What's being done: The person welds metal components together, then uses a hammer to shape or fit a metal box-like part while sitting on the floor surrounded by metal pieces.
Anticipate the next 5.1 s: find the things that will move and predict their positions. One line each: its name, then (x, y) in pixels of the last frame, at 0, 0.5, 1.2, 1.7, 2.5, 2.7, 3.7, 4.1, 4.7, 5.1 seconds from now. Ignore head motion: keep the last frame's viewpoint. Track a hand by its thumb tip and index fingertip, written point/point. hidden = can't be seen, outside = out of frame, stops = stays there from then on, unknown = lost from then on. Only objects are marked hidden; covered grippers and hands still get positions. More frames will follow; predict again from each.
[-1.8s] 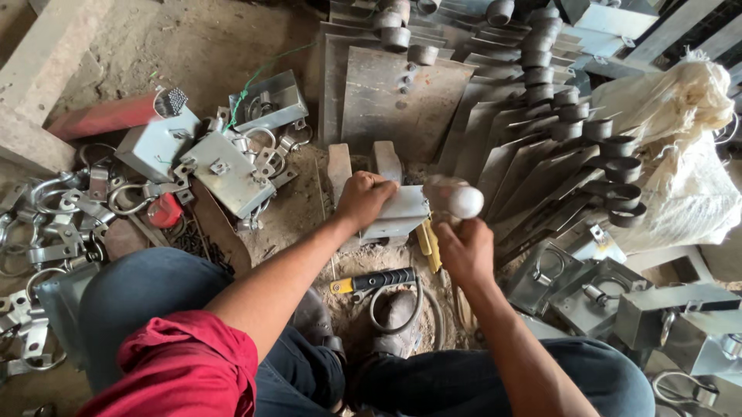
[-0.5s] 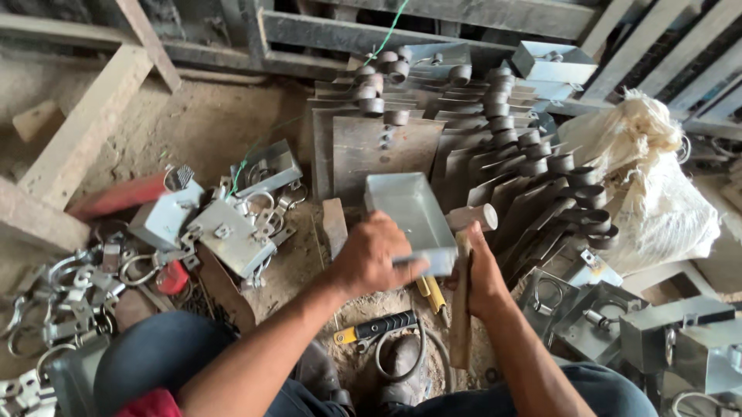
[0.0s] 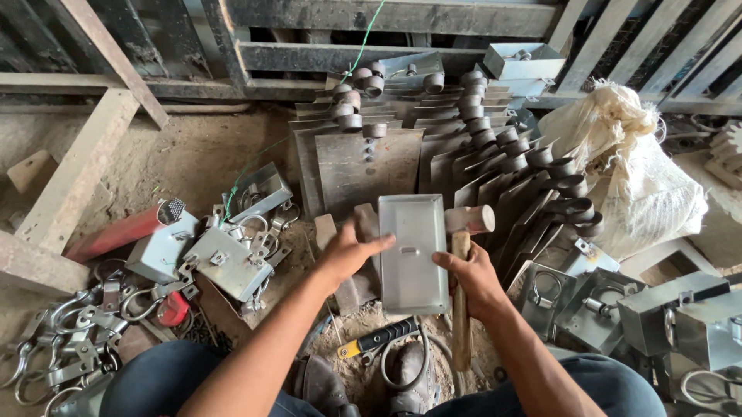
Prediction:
open rectangular sheet-metal box: (413, 253) (381, 256) (383, 257) (380, 258) (382, 260) (380, 259) (399, 239) (400, 234) (400, 236) (412, 245)
hammer with wooden handle: (463, 272) (456, 258) (448, 270) (435, 266) (441, 251) (439, 253) (421, 247) (414, 236) (406, 229) (450, 244)
left hand: (395, 240)/(376, 227) (355, 256)/(352, 236) (360, 260)/(353, 239) (358, 257)/(353, 241) (358, 260)/(354, 240) (359, 260)/(353, 241) (386, 242)/(379, 226) (387, 241)/(380, 225) (392, 241)/(383, 223) (389, 251)/(376, 239)
right hand: (434, 257)/(440, 250) (469, 227)/(440, 253) (448, 265)/(437, 268) (429, 245)/(430, 272) (435, 228)/(430, 254) (431, 225)/(429, 258) (413, 236)/(417, 257) (413, 219)/(406, 239) (400, 206)/(403, 238) (444, 211)/(437, 241)

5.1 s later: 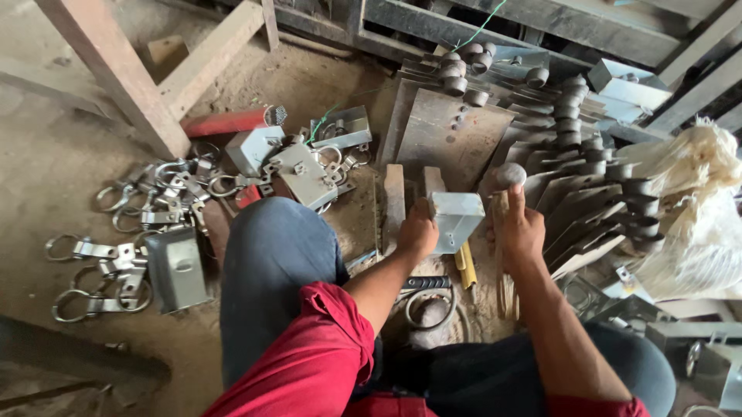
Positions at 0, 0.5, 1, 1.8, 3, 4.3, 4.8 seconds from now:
open rectangular sheet-metal box: (456, 220) (425, 224) (424, 226) (419, 232) (409, 238) (430, 215) (447, 197)
hammer with wooden handle: (507, 218) (508, 259) (504, 248) (506, 257) (505, 256) (479, 281) (500, 256)
left hand: (433, 217)/(425, 203) (418, 222)/(398, 223) (415, 222)/(395, 224) (412, 228)/(397, 233) (405, 232)/(392, 234) (440, 205)/(435, 216) unknown
right hand: (516, 185)/(493, 214) (504, 224)/(496, 233) (490, 230)/(490, 236) (501, 242)/(492, 234) (489, 240)/(487, 246) (468, 260)/(473, 276) (491, 236)/(492, 246)

